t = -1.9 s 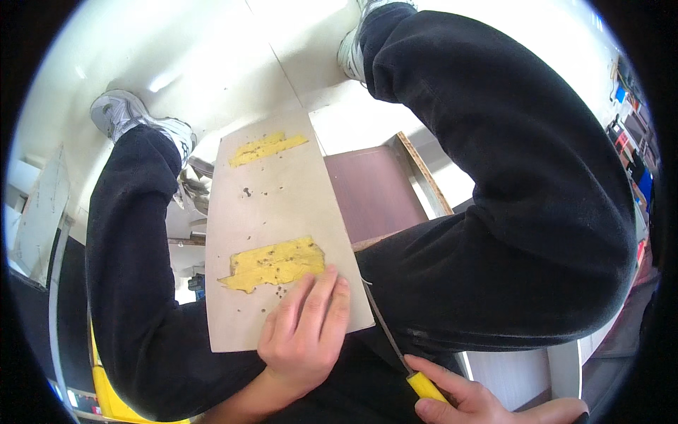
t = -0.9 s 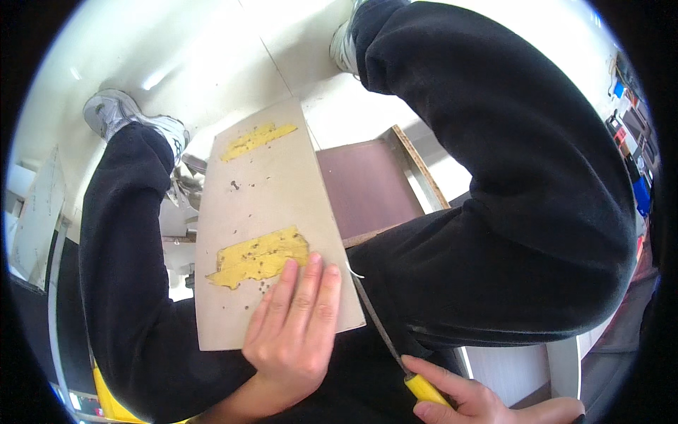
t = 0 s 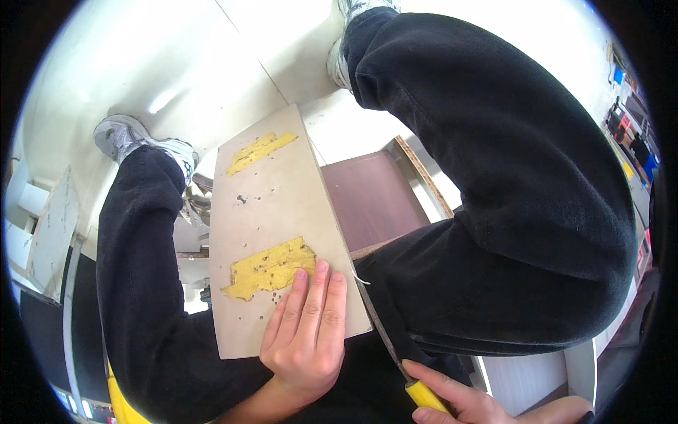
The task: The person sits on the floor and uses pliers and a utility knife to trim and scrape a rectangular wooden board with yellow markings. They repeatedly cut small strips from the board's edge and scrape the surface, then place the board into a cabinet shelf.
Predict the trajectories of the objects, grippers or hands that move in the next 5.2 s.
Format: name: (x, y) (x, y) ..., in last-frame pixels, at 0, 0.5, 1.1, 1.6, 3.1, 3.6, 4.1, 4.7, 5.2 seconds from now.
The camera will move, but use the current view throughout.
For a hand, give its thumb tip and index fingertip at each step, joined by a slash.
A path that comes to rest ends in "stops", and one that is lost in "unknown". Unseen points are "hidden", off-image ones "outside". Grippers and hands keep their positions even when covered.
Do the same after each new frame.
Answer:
beige wooden board with yellow patches: (271, 220) (269, 219) (277, 218) (271, 221) (263, 222) (256, 213) (253, 207) stops
left hand: (332, 298)/(337, 277) (323, 319)/(334, 277) (316, 298)/(325, 270) (314, 317)/(325, 275) (337, 318)/(339, 309) (326, 304)/(328, 306) (331, 299)/(330, 311) (332, 305)/(331, 305) (337, 304)/(335, 307)
right hand: (421, 411)/(411, 360) (409, 412)/(400, 360) (426, 411)/(412, 362) (414, 410)/(404, 359) (408, 401)/(399, 353) (407, 415)/(401, 355) (407, 414)/(402, 354) (409, 418)/(407, 354) (409, 410)/(406, 343)

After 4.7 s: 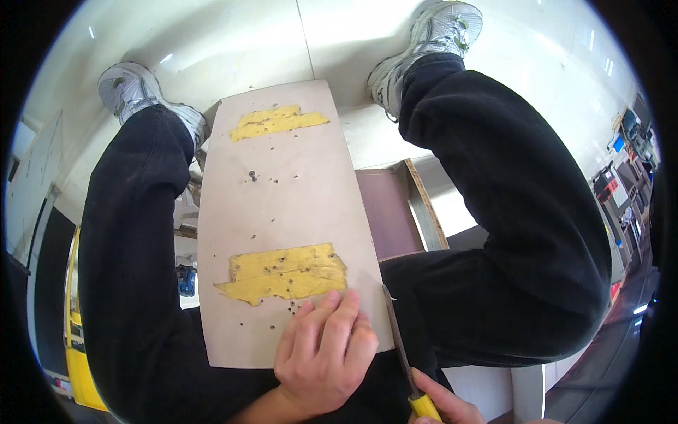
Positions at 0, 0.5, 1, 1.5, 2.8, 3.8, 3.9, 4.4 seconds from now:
beige wooden board with yellow patches: (283, 212) (282, 210) (280, 209) (315, 223) (348, 254) (337, 251) (345, 251) (339, 283)
yellow-handled utility knife: (413, 388) (415, 380) (411, 376) (408, 403) (538, 150) (430, 391) (427, 387) (408, 373)
left hand: (353, 320)/(356, 322) (360, 320)/(361, 324) (353, 325)/(356, 324) (296, 308)/(323, 267) (330, 276)/(296, 260) (323, 296)/(289, 268) (325, 297)/(296, 270) (314, 323)/(363, 295)
right hand: (416, 421)/(414, 367) (418, 414)/(415, 359) (421, 407)/(410, 357) (412, 422)/(417, 383) (432, 257)/(449, 154) (431, 411)/(434, 372) (430, 408)/(428, 368) (417, 395)/(405, 361)

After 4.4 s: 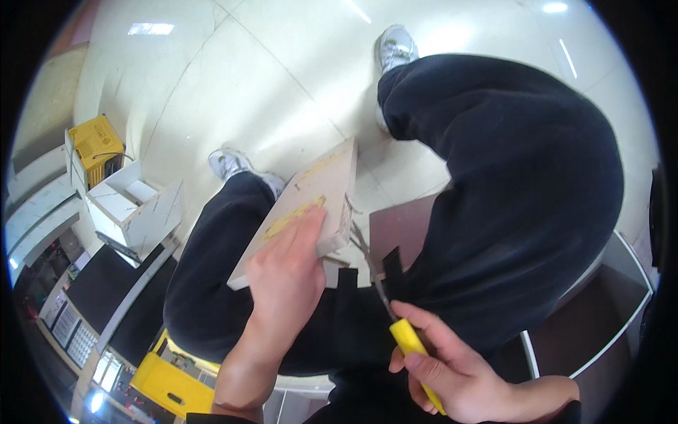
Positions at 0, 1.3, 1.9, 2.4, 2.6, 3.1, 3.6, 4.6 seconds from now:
beige wooden board with yellow patches: (304, 204) (306, 197) (303, 186) (307, 185) (309, 185) (302, 184) (291, 191) (305, 202)
yellow-handled utility knife: (396, 320) (384, 312) (378, 303) (380, 297) (376, 293) (381, 296) (390, 295) (376, 281)
left hand: (304, 251)/(321, 212) (328, 248)/(330, 214) (328, 237)/(329, 214) (336, 245)/(325, 214) (334, 244)/(321, 216) (334, 240)/(321, 208) (325, 226)/(326, 206) (334, 239)/(338, 221)
right hand: (410, 357)/(398, 309) (392, 335)/(390, 298) (373, 326)/(386, 289) (377, 324)/(384, 281) (374, 321)/(380, 277) (382, 324)/(386, 276) (383, 318)/(396, 283) (363, 289)/(391, 269)

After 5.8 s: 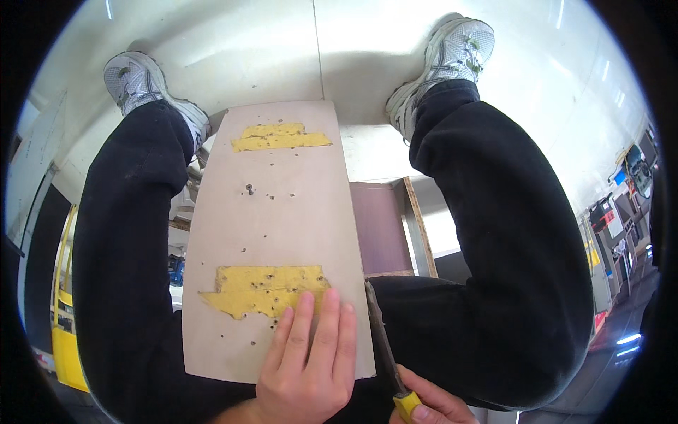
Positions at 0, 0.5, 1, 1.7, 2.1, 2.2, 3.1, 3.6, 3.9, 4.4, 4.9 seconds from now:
beige wooden board with yellow patches: (275, 228) (284, 234) (309, 256) (306, 253) (293, 239) (292, 241) (280, 225) (281, 200) (297, 216) (350, 346) (262, 308)
yellow-handled utility knife: (402, 390) (390, 404) (400, 414) (396, 402) (393, 397) (394, 399) (383, 385) (343, 375) (410, 383) (489, 422) (482, 234)
left hand: (340, 342)/(346, 313) (314, 350)/(340, 306) (314, 344)/(344, 300) (331, 342)/(347, 299) (342, 338)/(345, 297) (339, 343)/(344, 301) (313, 362)/(334, 313) (234, 339)/(201, 282) (257, 320)/(239, 283) (293, 374)/(345, 341) (281, 340)/(302, 306)
right hand: (418, 410)/(396, 368) (400, 421)/(388, 373) outside/(401, 395) outside/(395, 379) (397, 423)/(393, 372) outside/(393, 374) (380, 403)/(377, 350) (371, 419)/(365, 358) (402, 421)/(422, 351) outside/(480, 405) (417, 237)/(439, 203)

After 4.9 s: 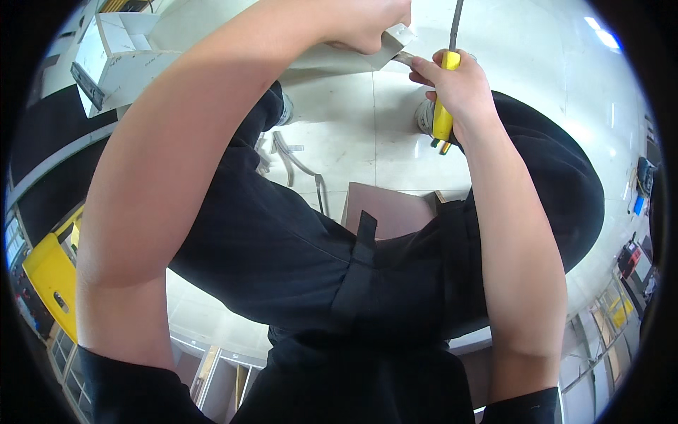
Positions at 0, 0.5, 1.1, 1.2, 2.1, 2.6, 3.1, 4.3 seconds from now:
beige wooden board with yellow patches: (355, 56) (365, 79) (350, 114) (351, 111) (330, 135) (325, 135) (325, 139) (350, 105)
yellow-handled utility knife: (450, 66) (448, 90) (404, 253) (400, 249) (411, 235) (407, 230) (410, 226) (419, 190)
left hand: (369, 31)/(377, 29) (336, 63)/(365, 61) (343, 175)/(370, 155) (344, 175)/(371, 155) (367, 210)/(371, 192) (369, 201)/(373, 187) (372, 200)/(374, 190) (351, 179)/(379, 152)
right hand: (417, 57)/(428, 64) (421, 91)/(425, 91) (414, 270)/(389, 246) (411, 267)/(386, 246) (420, 231)/(402, 231) (412, 230)/(404, 225) (408, 222)/(402, 228) (432, 179)/(403, 192)

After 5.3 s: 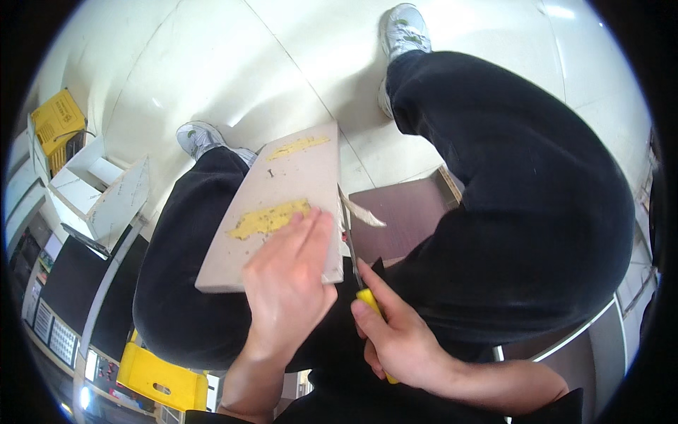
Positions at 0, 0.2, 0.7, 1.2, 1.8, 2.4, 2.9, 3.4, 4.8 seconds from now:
beige wooden board with yellow patches: (284, 196) (281, 185) (283, 174) (283, 178) (288, 171) (295, 158) (274, 166) (271, 177) (278, 211)
yellow-handled utility knife: (363, 291) (369, 299) (365, 289) (363, 293) (366, 285) (341, 248) (352, 224) (355, 227) (371, 278)
left hand: (313, 260)/(325, 220) (316, 271)/(328, 219) (315, 271)/(318, 206) (317, 269)/(322, 219) (315, 272)/(319, 217) (260, 201)/(260, 166) (260, 162)/(247, 140) (266, 169)/(250, 143) (332, 263)/(330, 227)
right hand: (357, 311)/(363, 274) (361, 318)/(369, 278) (359, 307)/(363, 262) (356, 305)/(361, 263) (352, 296)/(362, 254) (346, 301)/(355, 232) (366, 256)/(370, 217) (373, 258)/(366, 227) (380, 322)/(390, 266)

